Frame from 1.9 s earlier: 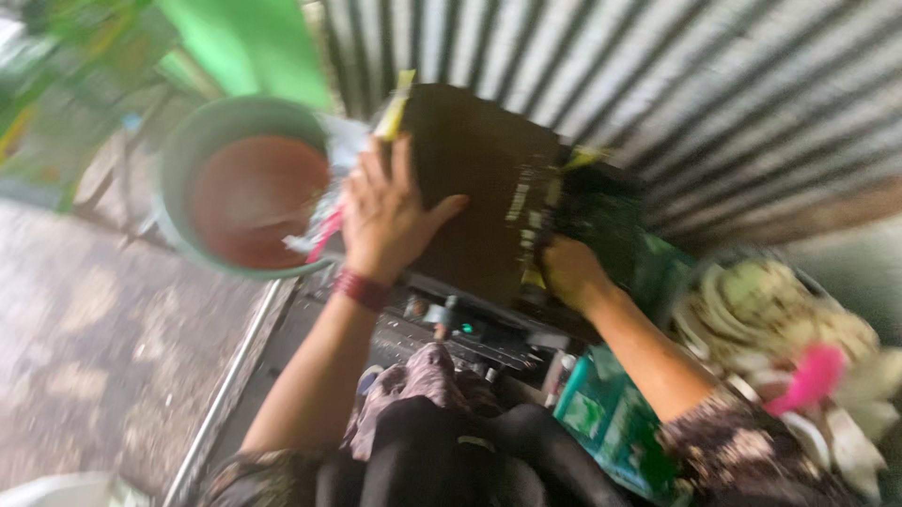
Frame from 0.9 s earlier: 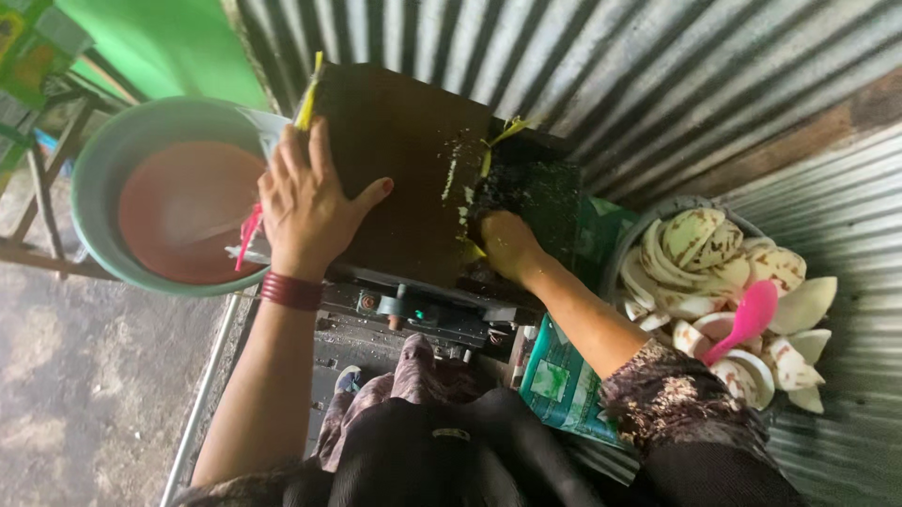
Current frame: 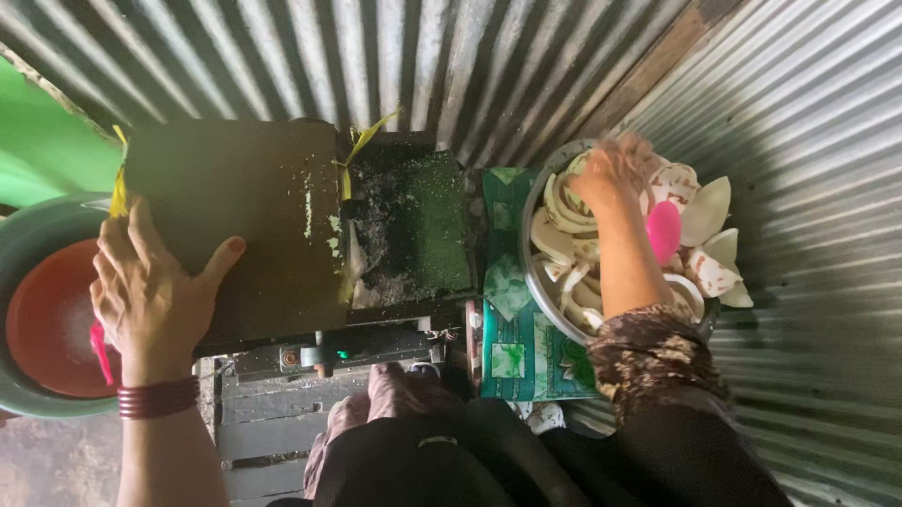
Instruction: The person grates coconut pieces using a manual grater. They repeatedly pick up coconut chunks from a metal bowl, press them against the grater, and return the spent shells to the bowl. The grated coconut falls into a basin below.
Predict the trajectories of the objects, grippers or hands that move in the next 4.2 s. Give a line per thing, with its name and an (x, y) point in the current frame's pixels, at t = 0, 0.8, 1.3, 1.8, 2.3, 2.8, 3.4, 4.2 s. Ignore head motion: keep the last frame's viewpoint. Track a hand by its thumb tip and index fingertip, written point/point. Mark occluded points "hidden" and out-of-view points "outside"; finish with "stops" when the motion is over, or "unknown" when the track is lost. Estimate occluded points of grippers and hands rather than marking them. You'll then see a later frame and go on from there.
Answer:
speckled peeled coconut chunk: (598, 175) (392, 222) (375, 174) hidden hidden hidden hidden hidden
left hand: (245, 246)/(137, 203) (216, 237)/(102, 197) (180, 234)/(45, 211) (129, 280)/outside (41, 325)/outside (224, 243)/(127, 216) (234, 236)/(132, 206) (235, 265)/(80, 223)
right hand: (574, 183)/(603, 146) (398, 230)/(371, 189) (382, 192)/(351, 165) (313, 231)/(300, 207) (255, 276)/(238, 250) (392, 225)/(375, 193) (391, 232)/(382, 212) (396, 262)/(378, 250)

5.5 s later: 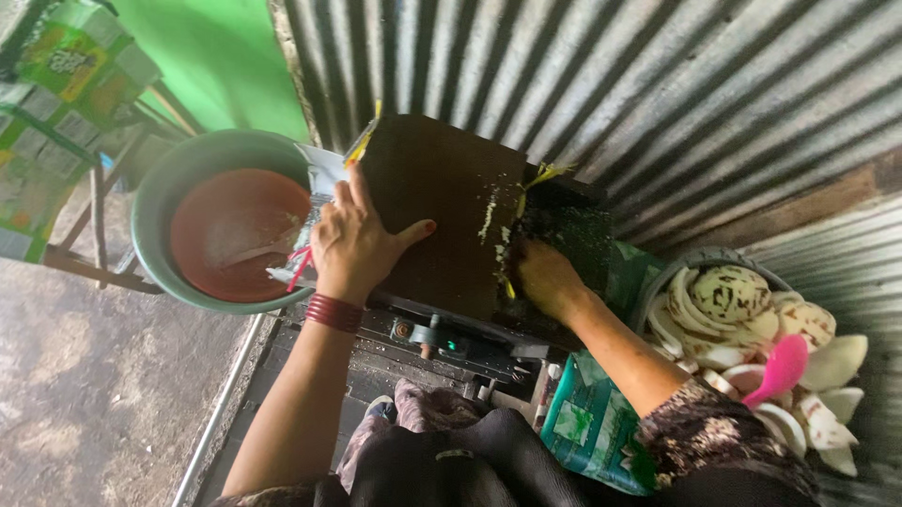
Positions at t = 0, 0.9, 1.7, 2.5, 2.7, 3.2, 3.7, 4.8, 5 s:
domed coconut chunk with brown spots: (730, 293) (730, 293) (740, 294) (533, 268) (523, 271) hidden hidden hidden hidden
left hand: (431, 230)/(346, 160) (433, 227)/(352, 156) (437, 222)/(364, 154) (436, 227)/(360, 154) (436, 228)/(361, 154) (433, 229)/(357, 155) stops
right hand: (521, 273)/(514, 261) (510, 279)/(507, 272) (740, 286)/(741, 276) (536, 283)/(535, 240) (524, 285)/(523, 256) (516, 274)/(525, 248) (503, 278)/(513, 242) (528, 282)/(520, 262) (532, 279)/(526, 273)

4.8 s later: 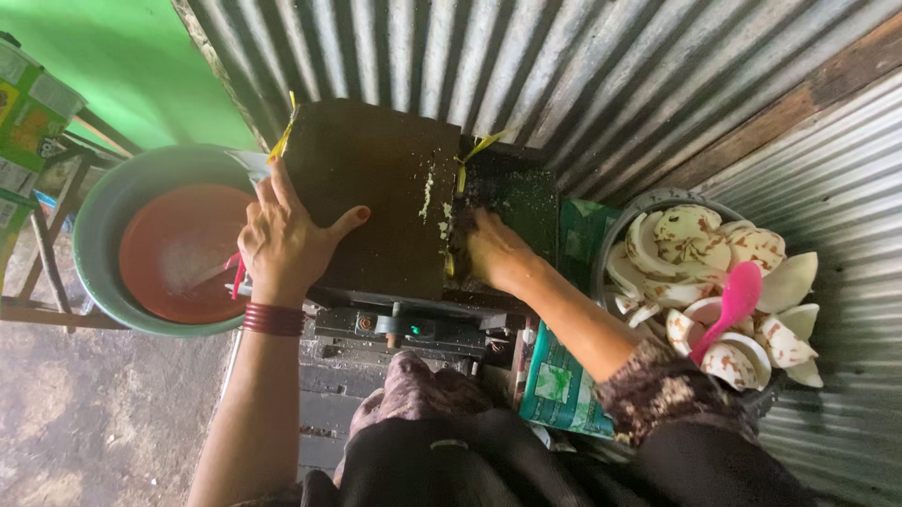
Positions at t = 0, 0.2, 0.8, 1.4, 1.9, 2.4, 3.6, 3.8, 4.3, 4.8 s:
curved peeled coconut piece: (686, 230) (686, 230) (686, 230) (686, 230) (686, 230) (686, 230) (686, 230) (686, 230) (686, 230) (693, 211)
pale pink plastic scoop: (210, 273) (210, 273) hidden hidden hidden hidden (319, 363) (340, 352) hidden hidden
left hand: (368, 216)/(270, 153) (368, 217)/(270, 154) (368, 215)/(265, 153) (367, 216)/(266, 153) (368, 214)/(267, 150) (371, 207)/(272, 144) (329, 368)/(322, 363) (353, 368)/(352, 369) (232, 371)/(231, 377) (299, 186)/(243, 138)
right hand: (484, 256)/(474, 238) (488, 253)/(482, 248) (471, 263)/(466, 253) (488, 249)/(487, 248) (477, 250)/(476, 253) (485, 253)/(482, 252) (773, 272)/(778, 258) (738, 257)/(745, 239) (595, 256)/(598, 232) (665, 238)/(659, 211)

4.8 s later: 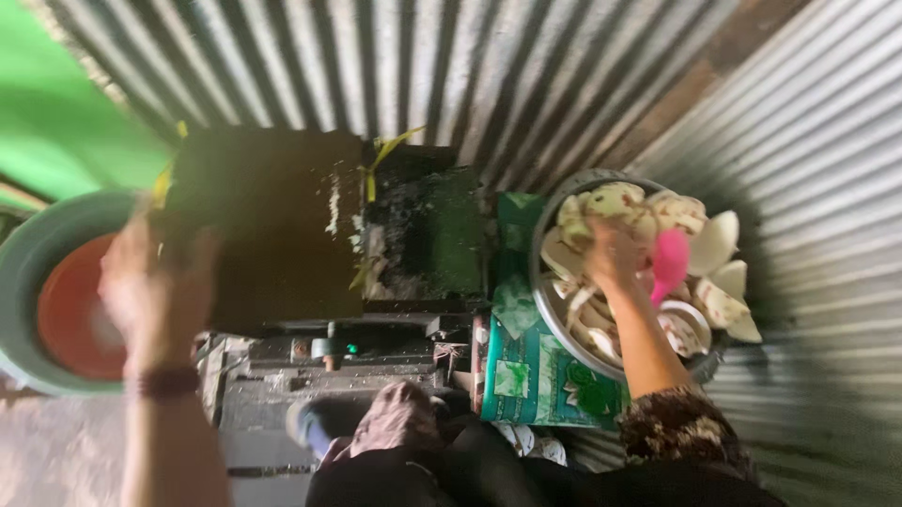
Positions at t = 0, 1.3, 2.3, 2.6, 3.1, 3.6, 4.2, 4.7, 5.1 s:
left hand: (215, 237)/(149, 197) (275, 241)/(189, 188) (275, 240)/(189, 192) (274, 240)/(187, 192) (274, 238)/(186, 189) (277, 241)/(193, 190) (273, 239)/(189, 191) (272, 234)/(186, 190) (270, 231)/(190, 184)
right hand: (595, 239)/(587, 214) (422, 250)/(412, 235) (405, 257)/(399, 234) (414, 260)/(420, 254) (420, 254)/(408, 228) (400, 256)/(386, 219) (425, 256)/(414, 249) (417, 258)/(412, 256) (409, 264)/(409, 254)

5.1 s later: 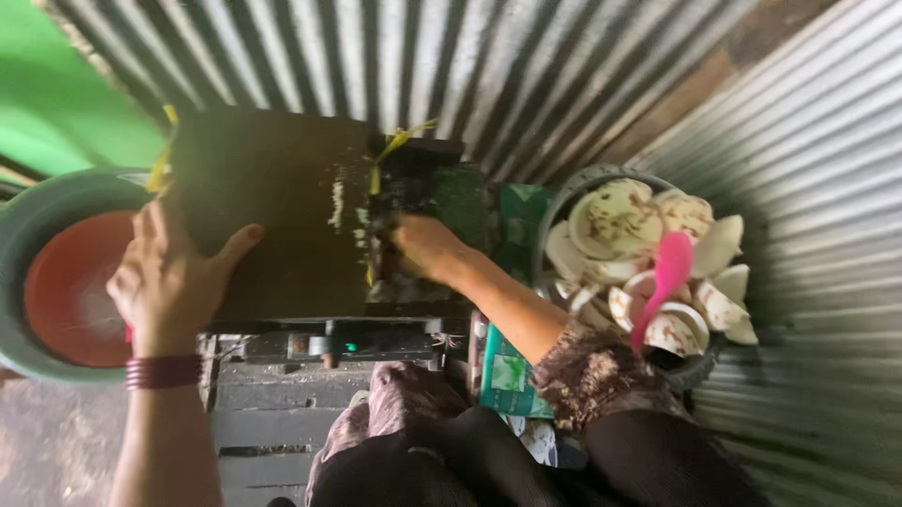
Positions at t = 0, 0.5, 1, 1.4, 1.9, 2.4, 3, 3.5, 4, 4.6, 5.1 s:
large cupped coconut piece: (619, 218) (611, 215) (614, 205) (618, 220) (413, 234) (399, 230) hidden hidden hidden hidden hidden
right hand: (408, 260)/(407, 250) (609, 212)/(636, 170) (616, 202)/(630, 176) (658, 230)/(657, 188) (424, 255)/(415, 202) (411, 246)/(407, 215) (416, 249)/(414, 228) (424, 249)/(418, 233) (415, 251)/(406, 226) (410, 255)/(417, 242) (412, 258)/(411, 251)

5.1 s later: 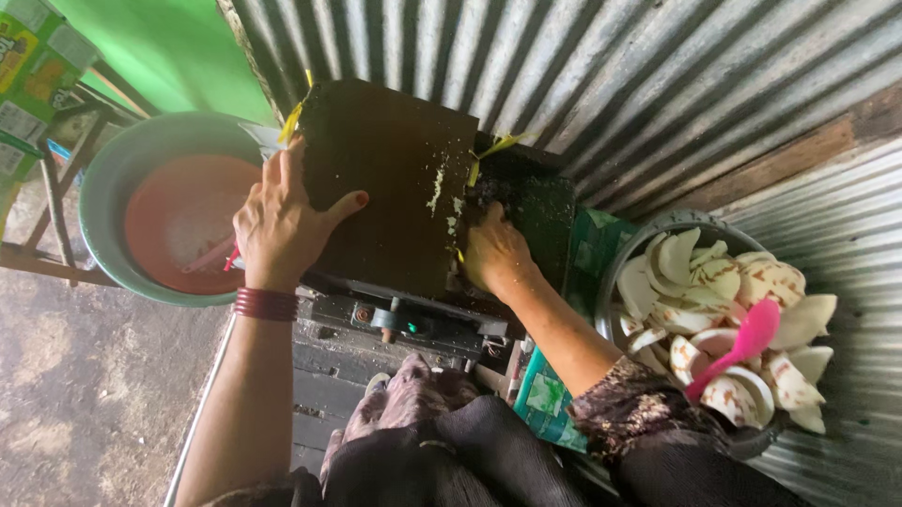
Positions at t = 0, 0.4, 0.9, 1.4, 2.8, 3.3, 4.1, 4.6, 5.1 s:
left hand: (364, 202)/(299, 140) (367, 201)/(301, 140) (367, 200)/(294, 139) (361, 196)/(285, 137) outside outside (269, 265)/(222, 225) (66, 87)/outside (354, 203)/(278, 139)

